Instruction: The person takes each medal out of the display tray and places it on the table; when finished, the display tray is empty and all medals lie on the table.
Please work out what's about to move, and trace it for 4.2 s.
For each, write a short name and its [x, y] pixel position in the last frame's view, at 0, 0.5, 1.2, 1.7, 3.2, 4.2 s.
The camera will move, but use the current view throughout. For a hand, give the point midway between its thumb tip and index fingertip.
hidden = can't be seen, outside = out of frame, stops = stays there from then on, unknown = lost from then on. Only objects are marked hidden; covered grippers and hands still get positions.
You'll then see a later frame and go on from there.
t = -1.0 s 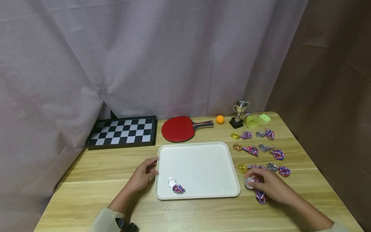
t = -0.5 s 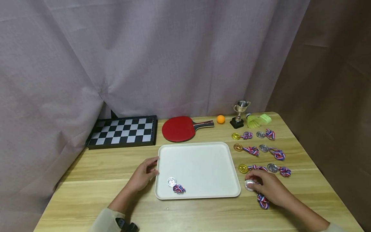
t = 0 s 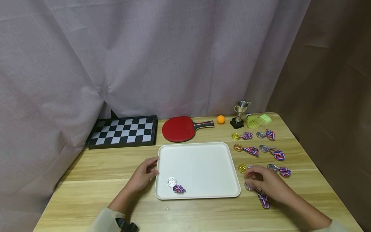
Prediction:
silver medal with striped ribbon: [175, 185] [175, 185] [175, 185] [175, 185] [213, 173] [276, 190]
right hand: [249, 178] [224, 172] [180, 178] [177, 181] [215, 167] [277, 186]

